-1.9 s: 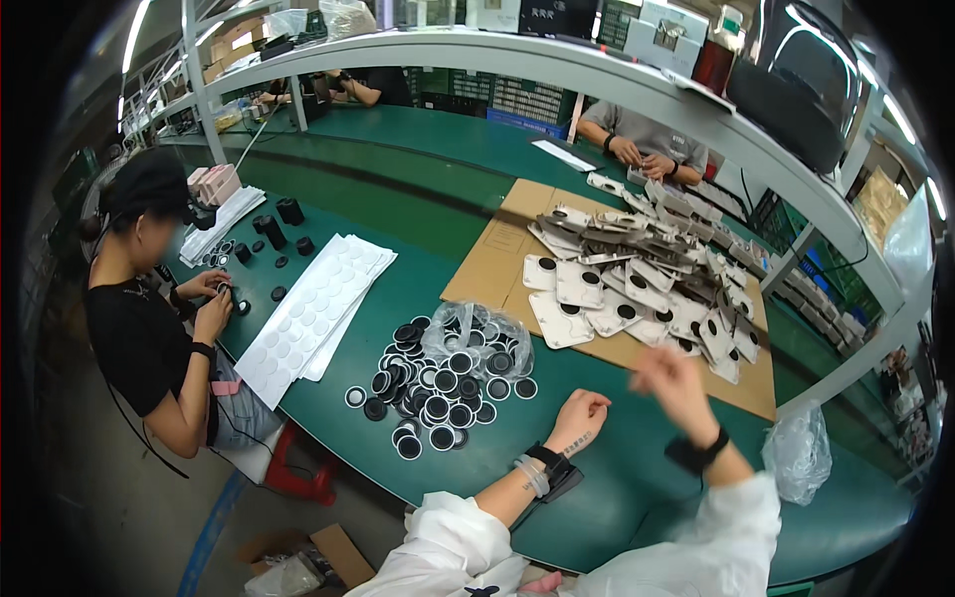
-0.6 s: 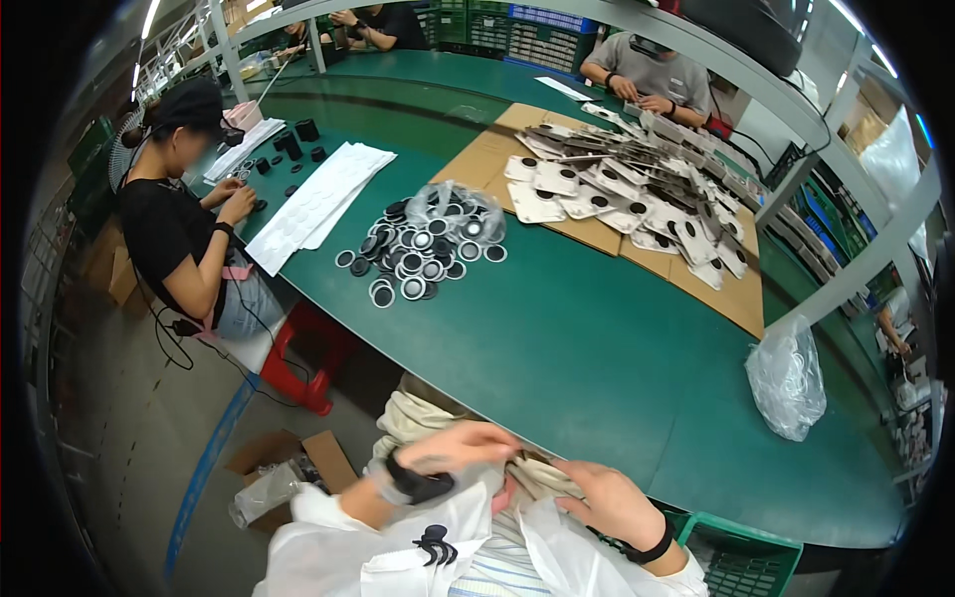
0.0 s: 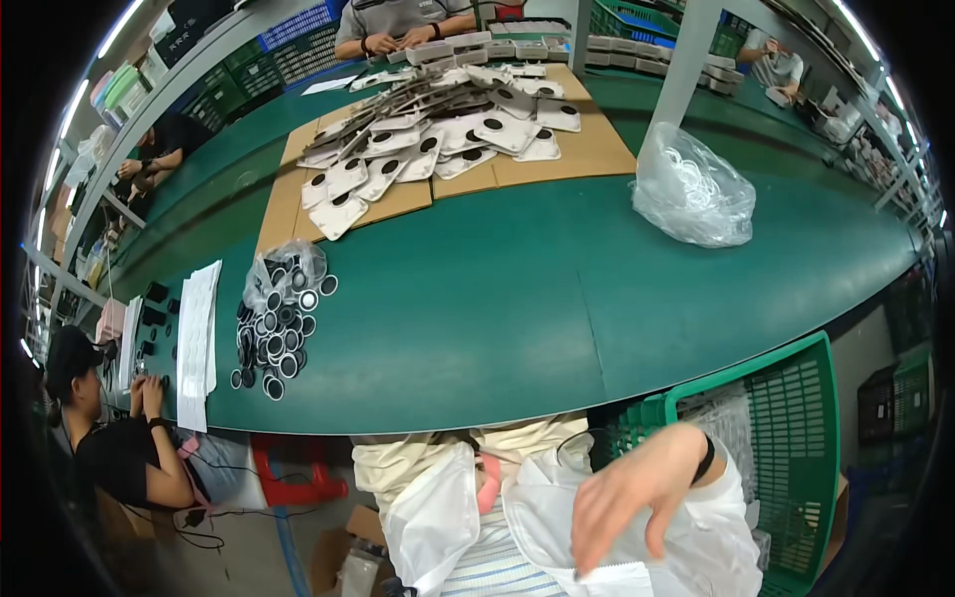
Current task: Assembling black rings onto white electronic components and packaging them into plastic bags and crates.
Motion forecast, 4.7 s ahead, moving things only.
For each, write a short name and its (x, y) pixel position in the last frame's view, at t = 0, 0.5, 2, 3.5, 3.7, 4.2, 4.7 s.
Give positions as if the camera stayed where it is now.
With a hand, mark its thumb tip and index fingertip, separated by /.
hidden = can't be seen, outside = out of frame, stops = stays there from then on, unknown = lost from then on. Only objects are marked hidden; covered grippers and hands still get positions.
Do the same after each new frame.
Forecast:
left hand: (363, 491)/(358, 495) (392, 544)/(390, 546) (665, 561)/(674, 508) outside outside outside outside
right hand: (633, 561)/(587, 562) outside (709, 454)/(713, 443) (500, 450)/(490, 446) (520, 433)/(513, 430) (520, 398)/(519, 388) (528, 388)/(525, 386)

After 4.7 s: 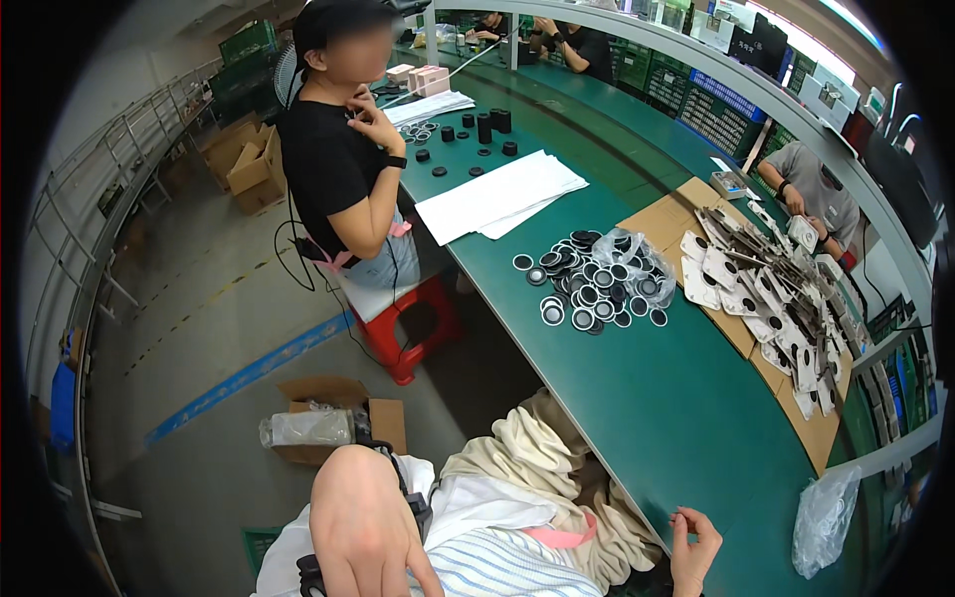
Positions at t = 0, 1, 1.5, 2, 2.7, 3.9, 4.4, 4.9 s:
left hand: outside (351, 567)/outside (375, 569)/outside (368, 565)/outside (432, 239)/(397, 221) (503, 459)/(505, 595) (430, 489)/outside (426, 524)/outside

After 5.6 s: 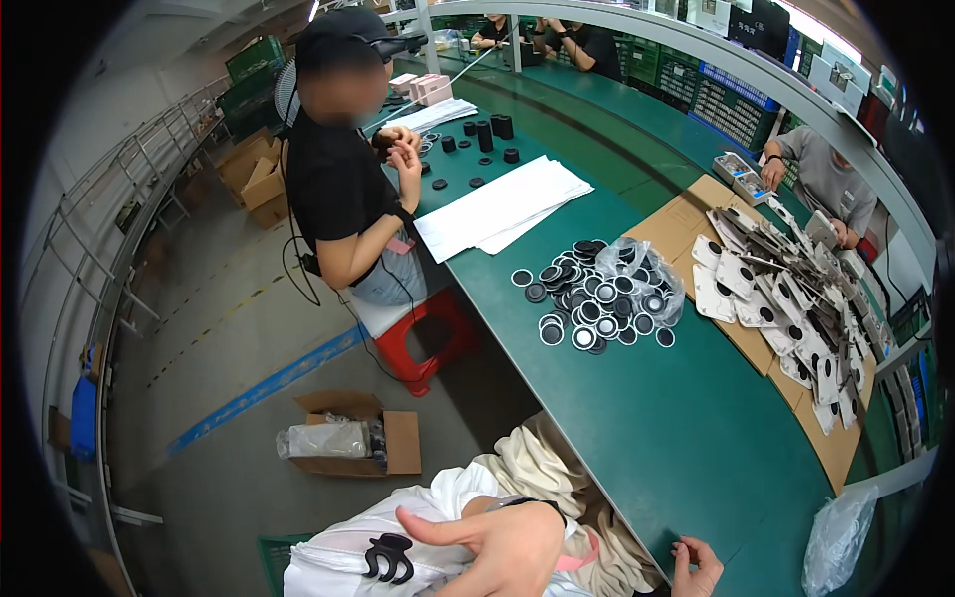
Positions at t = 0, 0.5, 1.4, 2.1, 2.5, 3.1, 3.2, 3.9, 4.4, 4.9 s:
left hand: (380, 521)/outside (363, 535)/outside (669, 437)/(680, 436) (665, 444)/(678, 442) (653, 436)/(668, 433) (657, 441)/(672, 439) (660, 443)/(674, 442) (691, 502)/(694, 505) outside outside
right hand: (685, 548)/(687, 541) (685, 550)/(687, 543) (683, 549)/(686, 542) (675, 552)/(675, 545) (637, 552)/(644, 531) outside/(473, 577) outside unknown

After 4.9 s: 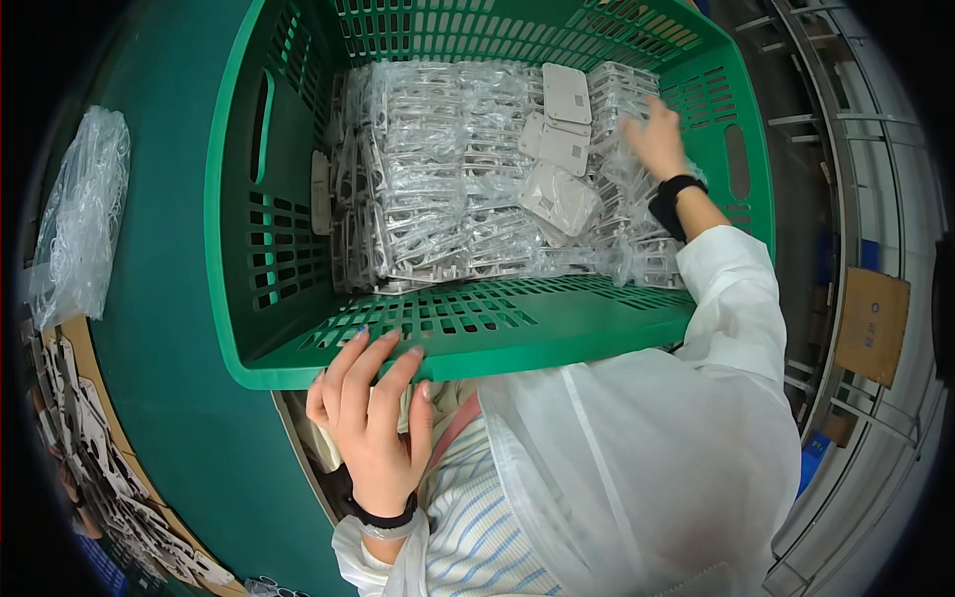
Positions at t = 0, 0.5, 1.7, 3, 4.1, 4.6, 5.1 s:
crumpled clear plastic bags: (639, 187) (641, 152) (639, 165) hidden hidden hidden (267, 169)
left hand: (419, 387)/(412, 357) (418, 386)/(419, 356) (410, 389)/(415, 355) outside outside (305, 532)/(296, 525) (321, 526)/(315, 523)
right hand: (629, 128)/(645, 95) (671, 125)/(670, 127) (668, 137)/(678, 141) (303, 147)/(309, 132) (317, 272)/(317, 262) (300, 247)/(303, 237) (397, 99)/(406, 97)

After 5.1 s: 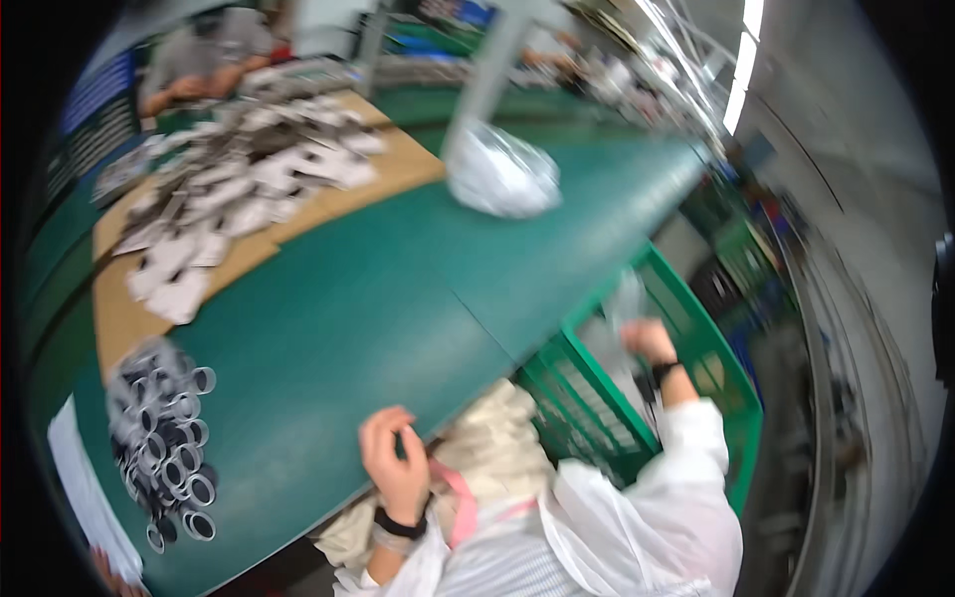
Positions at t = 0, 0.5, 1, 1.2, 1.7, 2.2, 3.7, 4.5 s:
crumpled clear plastic bags: (624, 303) (657, 297) (659, 334) (585, 362) (462, 425) (617, 360) (616, 343) (611, 353)
small clear plastic bag: (671, 412) (671, 412) (671, 412) (671, 412) (555, 428) (641, 348) hidden hidden
left hand: (405, 427)/(408, 419) (411, 402)/(411, 391) (646, 383)/(658, 336) (569, 359)/(564, 330) (458, 409)/(438, 396) (610, 361)/(608, 321) (616, 357)/(614, 351) (616, 368)/(615, 361)
right hand: (625, 336)/(625, 339) (691, 324)/(690, 322) (649, 376)/(646, 370) (664, 351)/(653, 347) (583, 423)/(587, 423) (659, 361)/(664, 363) (705, 494)/(704, 499) (690, 488)/(689, 491)

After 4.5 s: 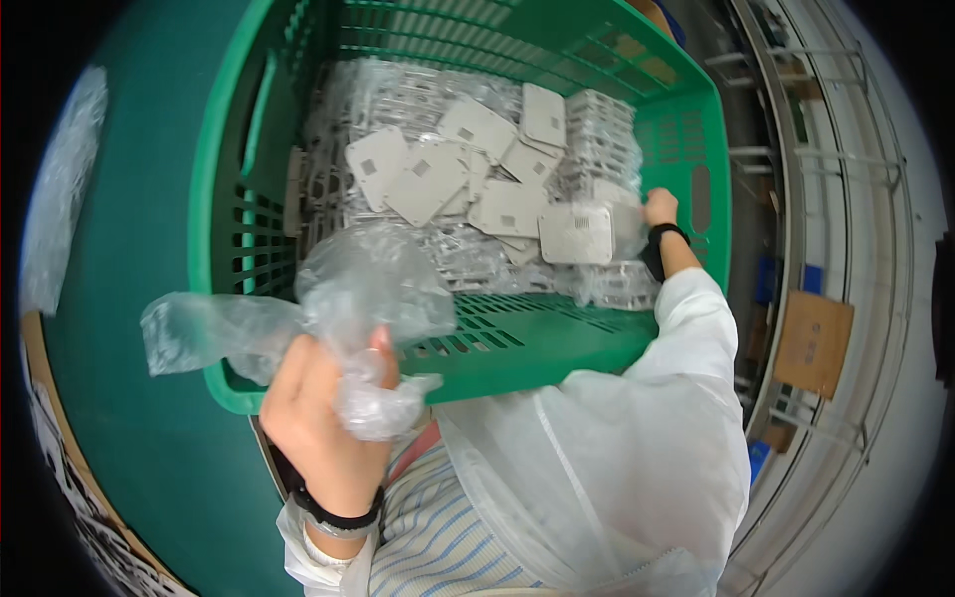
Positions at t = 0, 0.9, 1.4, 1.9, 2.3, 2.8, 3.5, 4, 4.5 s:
crumpled clear plastic bags: (346, 321) (382, 295) (346, 323) (353, 335) (348, 330) (347, 334) (318, 345) (211, 378) (278, 372)
clear plastic bag: (615, 285) (615, 285) (622, 278) (624, 286) (618, 282) (623, 274) (515, 208) hidden hidden
small clear plastic bag: hidden hidden hidden hidden hidden hidden hidden (458, 223) (486, 245)
left hand: (382, 338)/(363, 349) (491, 338)/(475, 336) (408, 374)/(387, 380) (414, 382)/(391, 383) (410, 379)/(388, 387) (415, 377)/(391, 385) (391, 359)/(372, 355) (182, 416)/(177, 424) (251, 384)/(159, 361)
right hand: (649, 202)/(648, 205) (611, 228)/(603, 232) (682, 277)/(680, 275) (674, 270)/(676, 271) (666, 290)/(670, 291) (668, 263)/(672, 265) (537, 267)/(547, 253) (480, 234)/(480, 220) (491, 216)/(490, 209)

